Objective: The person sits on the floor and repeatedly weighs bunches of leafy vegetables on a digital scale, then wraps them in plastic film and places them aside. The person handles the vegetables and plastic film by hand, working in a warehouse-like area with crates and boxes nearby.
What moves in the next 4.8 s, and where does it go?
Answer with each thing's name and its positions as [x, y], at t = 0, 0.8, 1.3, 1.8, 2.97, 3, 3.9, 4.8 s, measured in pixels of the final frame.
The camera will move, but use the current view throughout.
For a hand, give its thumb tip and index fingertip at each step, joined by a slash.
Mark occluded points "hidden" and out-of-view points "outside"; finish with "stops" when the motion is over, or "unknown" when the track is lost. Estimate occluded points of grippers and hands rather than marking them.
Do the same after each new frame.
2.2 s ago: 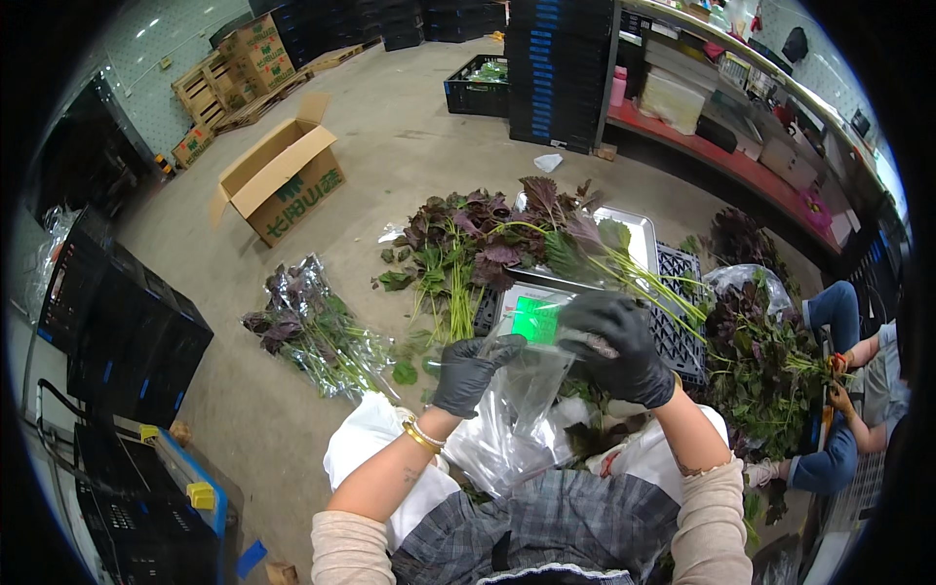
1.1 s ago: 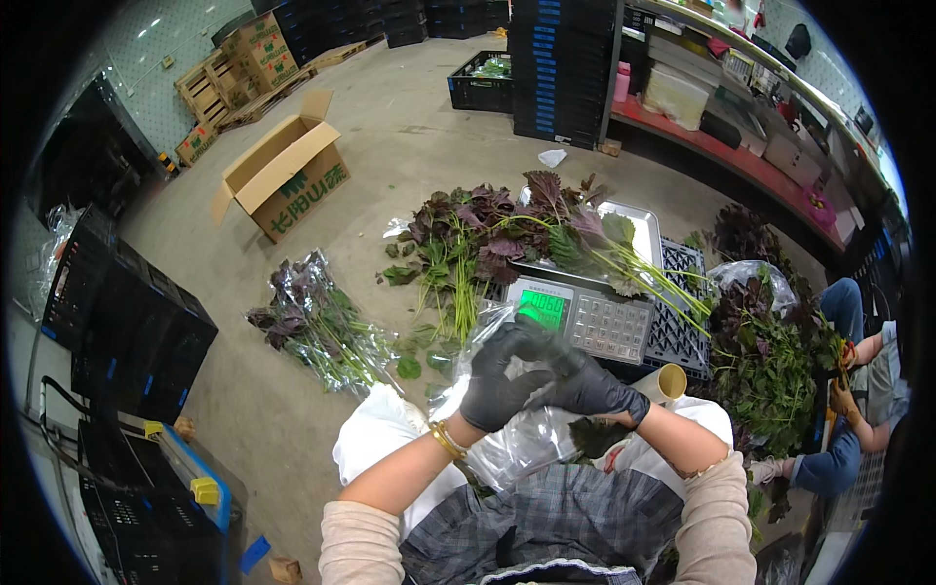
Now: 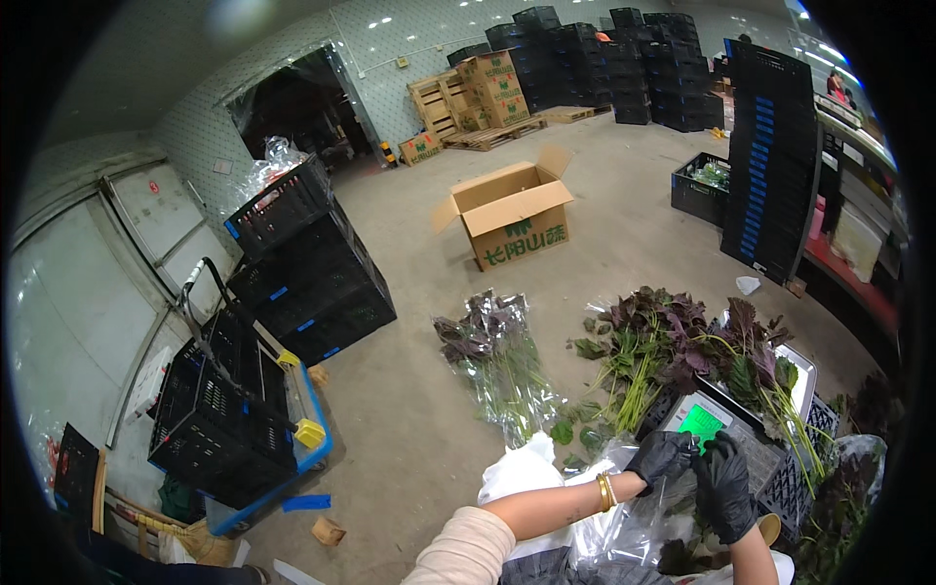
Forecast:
clear plastic sleeve bag: [651, 497] [641, 499] [662, 484] [650, 477] [680, 431] [697, 433] [704, 489] [686, 478]
white plastic tube: [765, 529] [765, 529] [737, 529] [763, 509] [753, 485] [768, 492] [724, 494] [701, 474]
left hand: [688, 436]/[693, 442] [682, 470]/[690, 464] [681, 442]/[674, 455] [675, 425]/[668, 439] [725, 524]/[770, 456] [717, 516]/[765, 439] [736, 534]/[784, 474] [701, 483]/[703, 421]
right hand: [701, 473]/[696, 456] [659, 520]/[671, 501] [730, 541]/[744, 537] [819, 532]/[830, 508] [777, 544]/[795, 521] [790, 547]/[807, 524] [767, 537]/[783, 513] [719, 453]/[734, 416]

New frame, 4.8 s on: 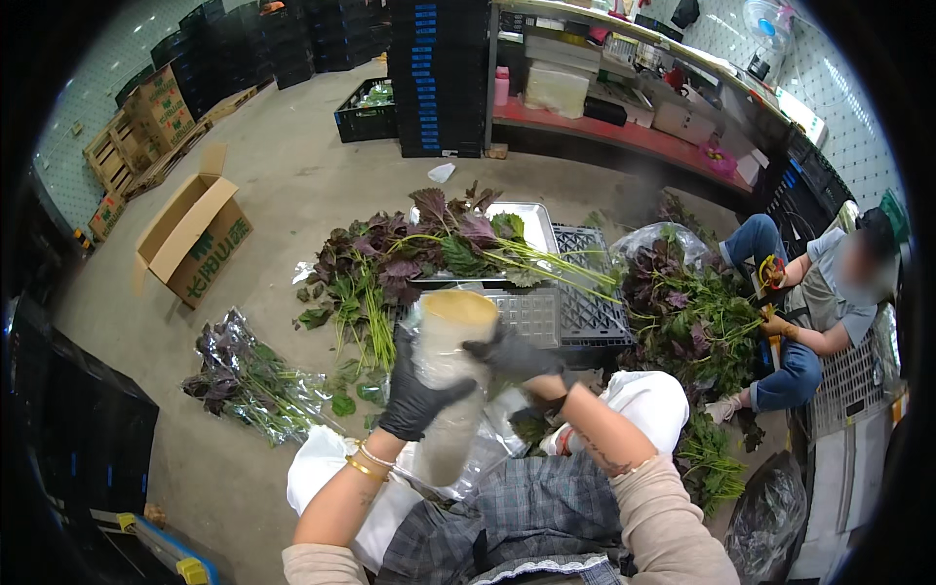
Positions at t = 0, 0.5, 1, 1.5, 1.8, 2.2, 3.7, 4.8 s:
clear plastic sleeve bag: [448, 388] [413, 371] [425, 366] [426, 359] [438, 360] [402, 360] [420, 351] [434, 341]
white plastic tube: [448, 383] [413, 370] [424, 363] [427, 353] [441, 354] [401, 349] [419, 343] [435, 333]
bunch of purple perilla leaves: [483, 246] [478, 247] [478, 239] [594, 114] [532, 111] [488, 168] [377, 271] [412, 283]
left hand: [469, 380]/[426, 328] [428, 361]/[388, 330] [446, 361]/[405, 321] [452, 375]/[411, 331] [464, 382]/[417, 325] [439, 365]/[380, 318] [446, 355]/[417, 324] [454, 346]/[429, 307]
right hand: [457, 349]/[454, 304] [544, 282]/[550, 249] [546, 265]/[546, 261] [530, 161]/[519, 167] [485, 194]/[471, 203] [465, 313]/[459, 277] [443, 281]/[421, 271] [435, 303]/[430, 298]

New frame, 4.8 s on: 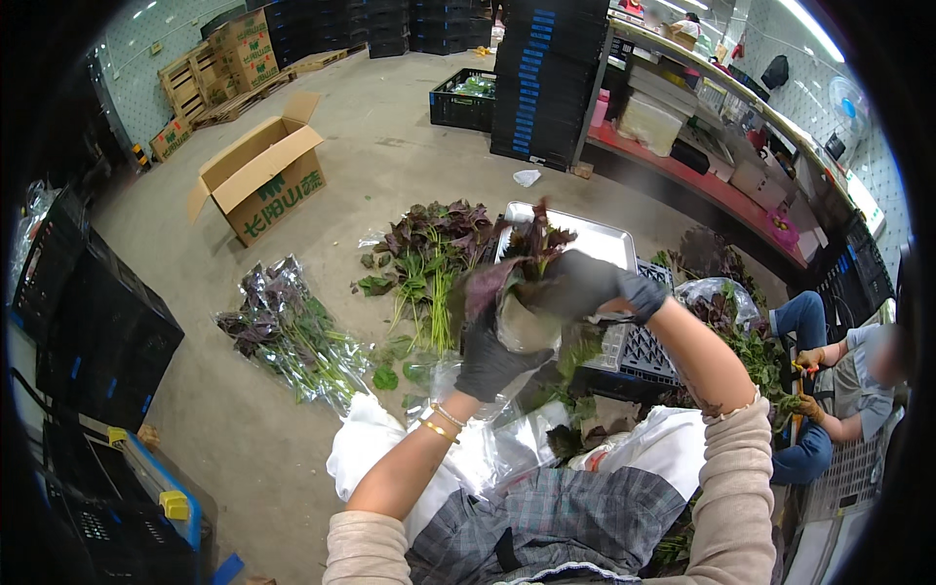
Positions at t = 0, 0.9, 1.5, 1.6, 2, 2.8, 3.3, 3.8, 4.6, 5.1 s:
clear plastic sleeve bag: [522, 336] [508, 365] [582, 314] [597, 299] [617, 273] [573, 289] [485, 200] [495, 201] [547, 337] [598, 340]
white plastic tube: [525, 329] [509, 359] [596, 301] [617, 288] [692, 233] [659, 319] [633, 371] [615, 395] [621, 407] [621, 407]
bunch of purple perilla leaves: [526, 275] [505, 262] [672, 186] [704, 179] [547, 311] [550, 308] [477, 220] [485, 220] [543, 351] [594, 364]
left hand: [540, 346]/[524, 302] [532, 333]/[485, 280] [505, 386]/[494, 295] [520, 388]/[524, 339] [493, 369]/[501, 356] [508, 364]/[509, 333] [459, 328]/[452, 305] [449, 338]/[447, 314] [510, 363]/[481, 277] [569, 273]/[570, 256]
right hand: [544, 300]/[537, 293] [569, 316]/[562, 300] [672, 254]/[664, 245] [706, 235]/[701, 234] [787, 179]/[781, 186] unknown

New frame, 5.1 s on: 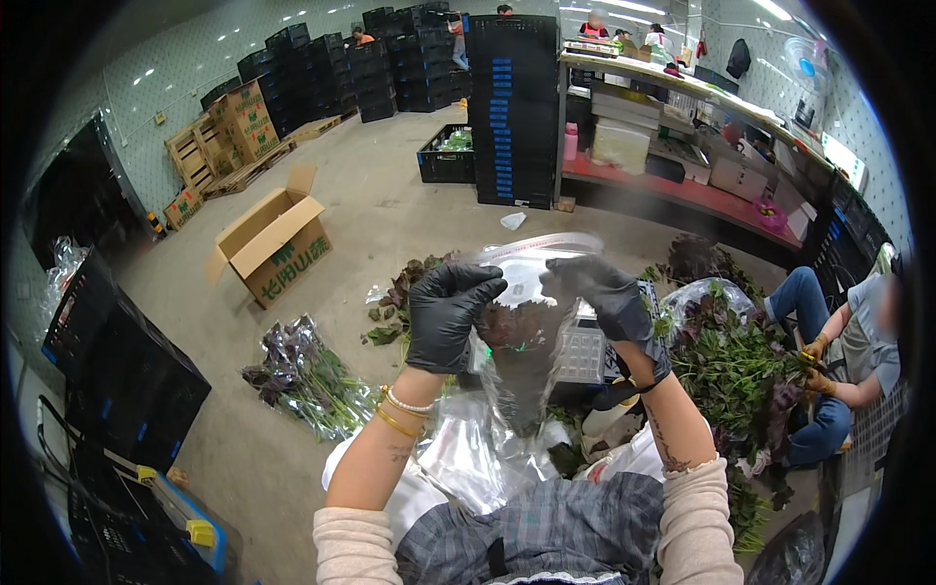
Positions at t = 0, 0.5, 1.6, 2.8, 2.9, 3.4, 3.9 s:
clear plastic sleeve bag: [522, 336] [510, 335] [534, 360] [498, 340] [494, 340] [497, 346] [431, 329]
bunch of purple perilla leaves: [522, 355] [508, 348] [534, 364] [500, 348] [496, 348] [498, 352] [431, 341]
left hand: [486, 287]/[484, 274] [484, 282]/[485, 267] [530, 317]/[537, 302] [447, 281]/[454, 253] [435, 282]/[445, 250] [416, 298]/[423, 270] [512, 385]/[432, 354]
right hand: [564, 281]/[550, 265] [567, 253]/[568, 224] [552, 305]/[536, 283] [556, 266]/[539, 254] [559, 261]/[542, 246] [574, 251]/[556, 248] [414, 302]/[398, 270]

